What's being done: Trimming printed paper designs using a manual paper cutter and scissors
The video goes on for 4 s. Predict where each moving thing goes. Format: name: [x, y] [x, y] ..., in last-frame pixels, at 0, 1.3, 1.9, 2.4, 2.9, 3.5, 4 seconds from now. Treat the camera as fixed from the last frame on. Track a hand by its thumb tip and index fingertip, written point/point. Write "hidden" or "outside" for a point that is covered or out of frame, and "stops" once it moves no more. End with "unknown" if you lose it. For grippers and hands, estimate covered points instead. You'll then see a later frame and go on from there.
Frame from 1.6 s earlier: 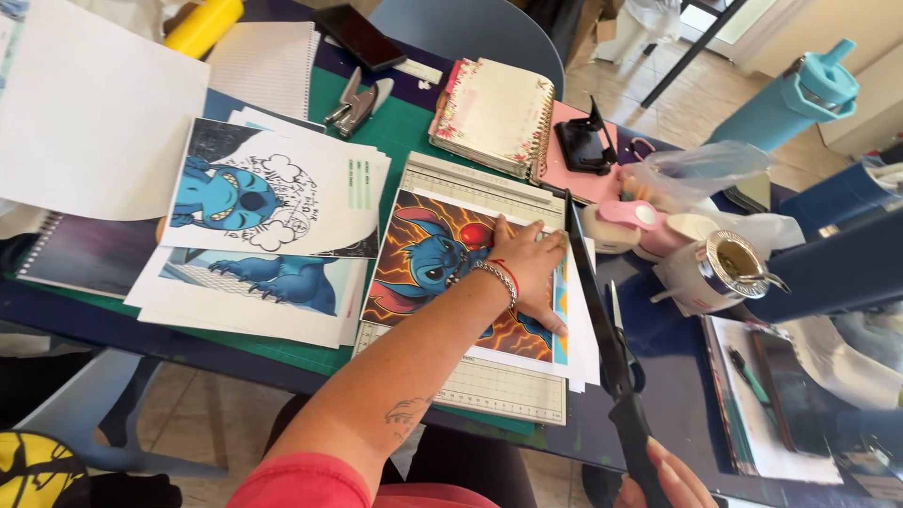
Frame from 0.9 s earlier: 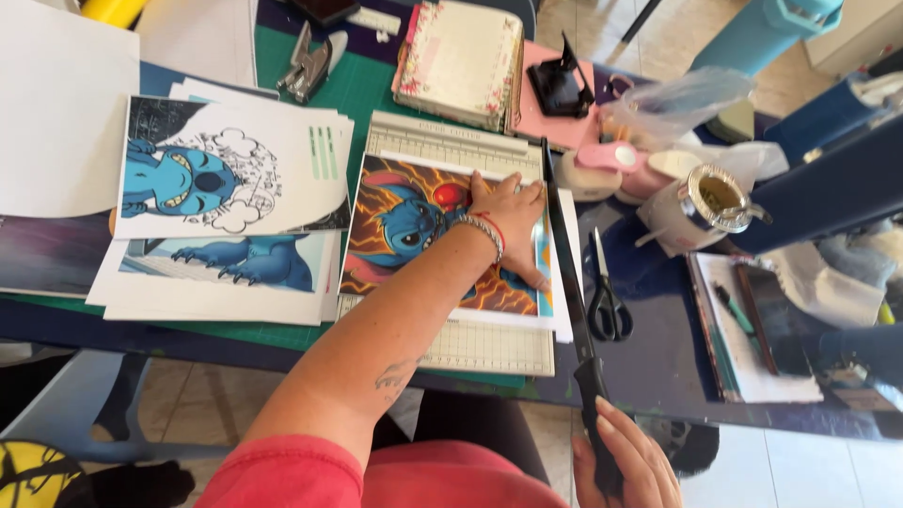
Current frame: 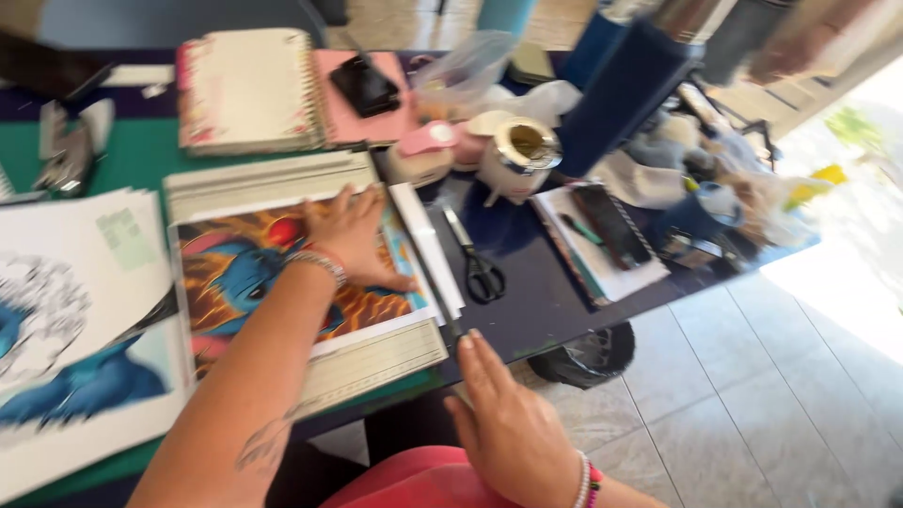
black paper cutter blade arm: [449, 313] hidden [425, 292] [418, 280] [411, 266] [414, 270] [421, 278]
orange boxing Stitch print: [289, 278] [266, 260] [294, 274] stops
left hand: [418, 291]/[384, 196] [380, 295]/[357, 198] [415, 294]/[380, 201] [425, 296]/[386, 199] [427, 298]/[385, 198] [426, 296]/[386, 196] [418, 294]/[381, 201]

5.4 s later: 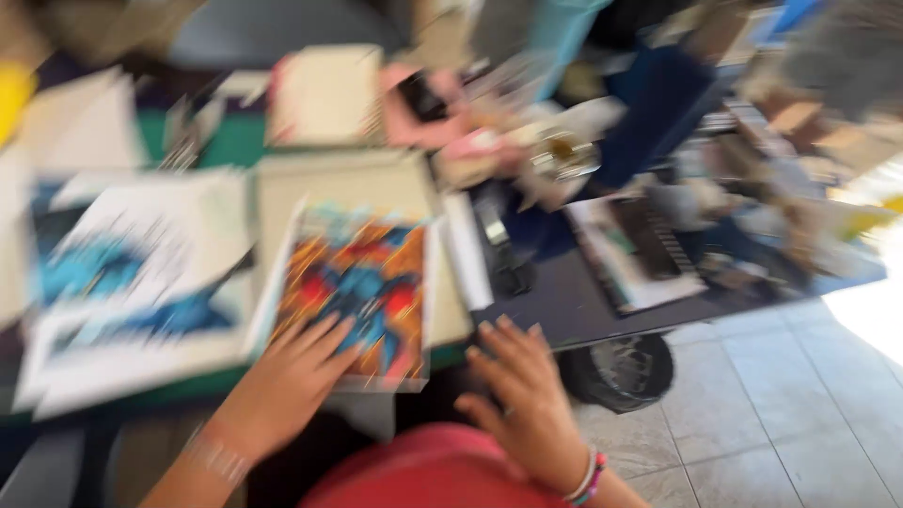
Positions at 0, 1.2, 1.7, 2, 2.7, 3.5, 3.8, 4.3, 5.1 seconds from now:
black paper cutter blade arm: [454, 265] [463, 277] [479, 247] [478, 248] [470, 256] [463, 260] stops
orange boxing Stitch print: [353, 294] [295, 266] [307, 259] [312, 261] [318, 256] stops
turquoise Stitch with headphones print: hidden [394, 298] [402, 272] [407, 267] [416, 300] [420, 288] stops
left hand: [333, 381]/[360, 351] [403, 395]/[412, 322] [439, 345]/[428, 294] [449, 320]/[432, 275] [457, 296]/[435, 202] stops
right hand: [460, 401]/[470, 357] [504, 380]/[486, 347] [524, 311]/[552, 276] [527, 316]/[552, 283] [520, 342]/[533, 309] [511, 354]/[522, 329] stops

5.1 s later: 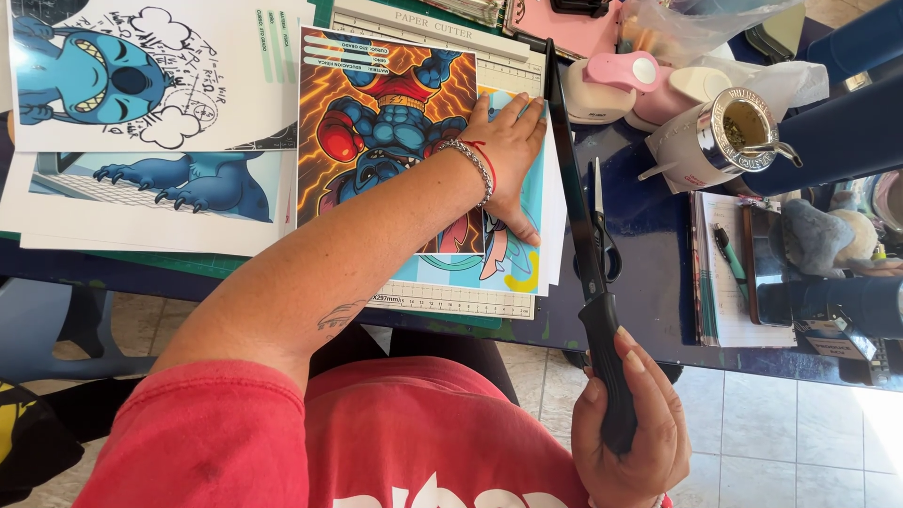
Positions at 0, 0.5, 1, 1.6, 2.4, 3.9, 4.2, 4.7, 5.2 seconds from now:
black paper cutter blade arm: [584, 247] [585, 247] [585, 246] [584, 248] [557, 248] [539, 233] stops
orange boxing Stitch print: [389, 141] [389, 141] [389, 140] [389, 141] [385, 145] [359, 148] [372, 159] [417, 163] [430, 124]
turquoise Stitch with headphones print: [491, 229] [492, 229] [491, 228] [490, 230] [490, 237] [442, 262] [455, 244] [357, 274] [355, 232]
left hand: [538, 252]/[544, 122] [538, 252]/[544, 121] [537, 253]/[545, 120] [536, 253]/[545, 121] [531, 257]/[543, 126] [527, 270]/[525, 178] [462, 305]/[489, 275] [364, 359]/[382, 356] [294, 324]/[315, 326]
right hand: [600, 379]/[630, 363] [598, 377]/[630, 362] [598, 377]/[631, 362] [597, 377]/[630, 362] [521, 424]/[580, 367] [517, 377]/[548, 325] [525, 367]/[552, 320] [483, 274]/[472, 197] [539, 231]/[504, 189]

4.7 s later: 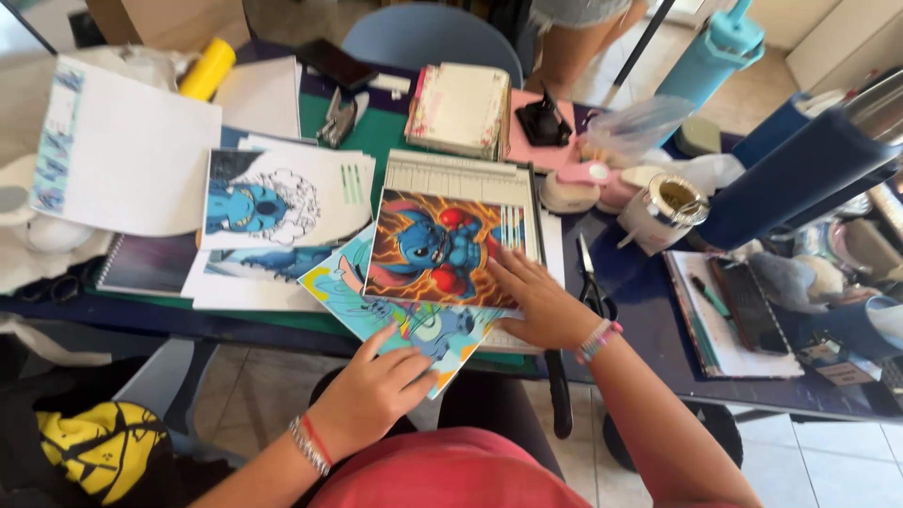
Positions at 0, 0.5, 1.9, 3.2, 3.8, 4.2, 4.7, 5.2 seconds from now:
black paper cutter blade arm: [547, 303] [547, 303] [547, 303] [583, 293] stops
orange boxing Stitch print: [446, 250] [454, 217] [278, 225] stops
turquoise Stitch with headphones print: [409, 313] [408, 282] [469, 284] [481, 263] stops
left hand: [416, 379]/[429, 378] [364, 353]/[380, 352] [481, 332]/[486, 286] [540, 301]/[533, 216] stops
right hand: [505, 328]/[488, 266] [540, 279]/[508, 250] [593, 367]/[548, 333] [608, 367]/[635, 350] [601, 376]/[625, 361] stops

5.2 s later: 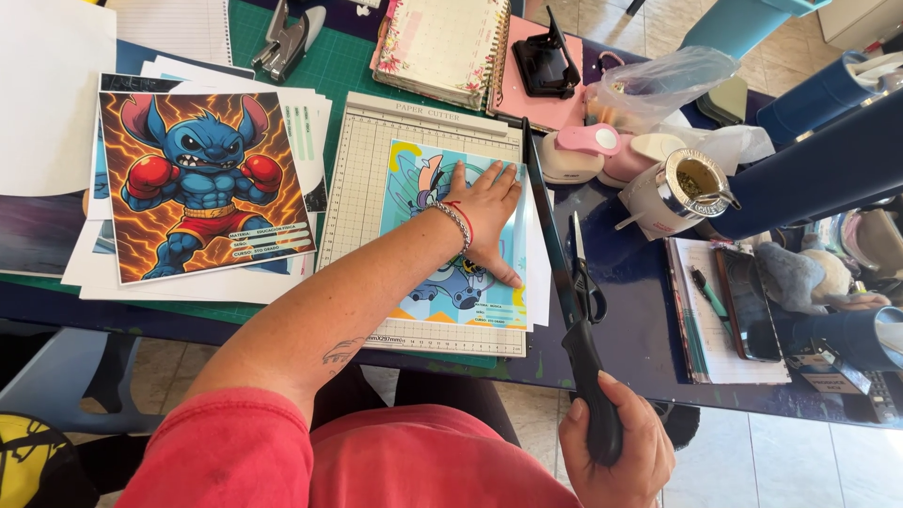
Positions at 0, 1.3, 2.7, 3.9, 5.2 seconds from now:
black paper cutter blade arm: [564, 286] [561, 287] [539, 280] [506, 278] [506, 278]
turquoise Stitch with headphones print: [454, 236] [452, 236] [460, 240] [231, 242] [227, 197]
left hand: [520, 291]/[520, 183] [521, 297]/[519, 185] [523, 300]/[522, 185] [284, 285]/[301, 253] [180, 220]/[164, 197]
right hand: [581, 400]/[612, 383] [583, 409]/[612, 391] [532, 420]/[562, 367] [445, 353]/[459, 283] [261, 298]/[292, 236]

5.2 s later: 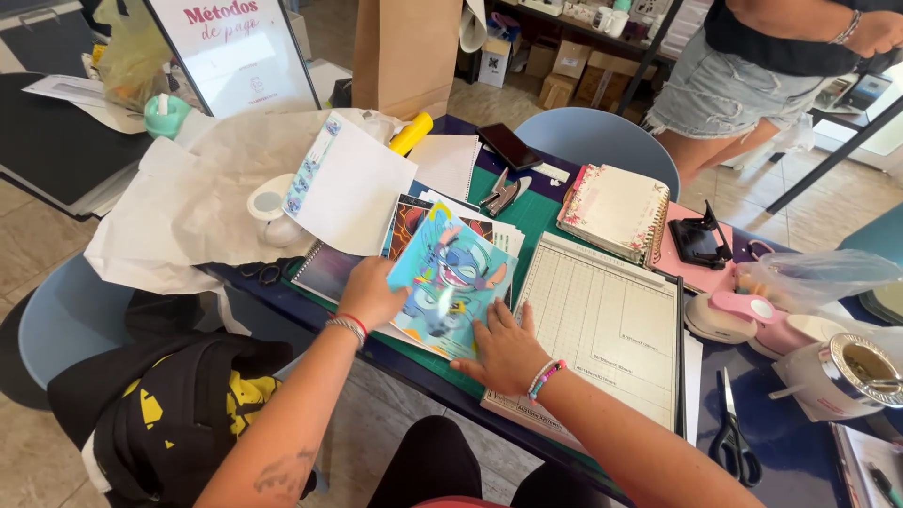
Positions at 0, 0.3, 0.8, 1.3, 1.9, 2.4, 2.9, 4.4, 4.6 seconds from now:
black paper cutter blade arm: [680, 388] [680, 388] [680, 388] [680, 388] [680, 388] [680, 388] [680, 388] [752, 427] [751, 432]
turquoise Stitch with headphones print: [449, 282] [459, 283] [436, 254] [447, 255] [373, 162] [359, 176] [376, 199] stops
Stitch print with math doodles: [497, 237] [490, 230] [499, 251] [505, 260] [422, 200] [408, 185] [321, 179] [321, 179] hidden
Stitch with laptop print: [409, 336] [409, 336] [409, 336] [439, 318] [446, 280] [415, 304] [594, 304] [522, 337] [523, 337]
left hand: [408, 290]/[401, 273] [426, 282]/[415, 258] [402, 218]/[415, 211] [405, 219]/[418, 211] [336, 171]/[334, 157] [310, 188]/[305, 157] [429, 321]/[471, 282] [614, 396]/[609, 331] [619, 412]/[617, 332]
right hand: [449, 360]/[475, 323] [447, 360]/[477, 322] [467, 401]/[473, 341] [439, 389]/[445, 347] [429, 349]/[422, 325] [448, 378]/[439, 350] [661, 433]/[639, 434] outside/[826, 486] outside/[819, 500]

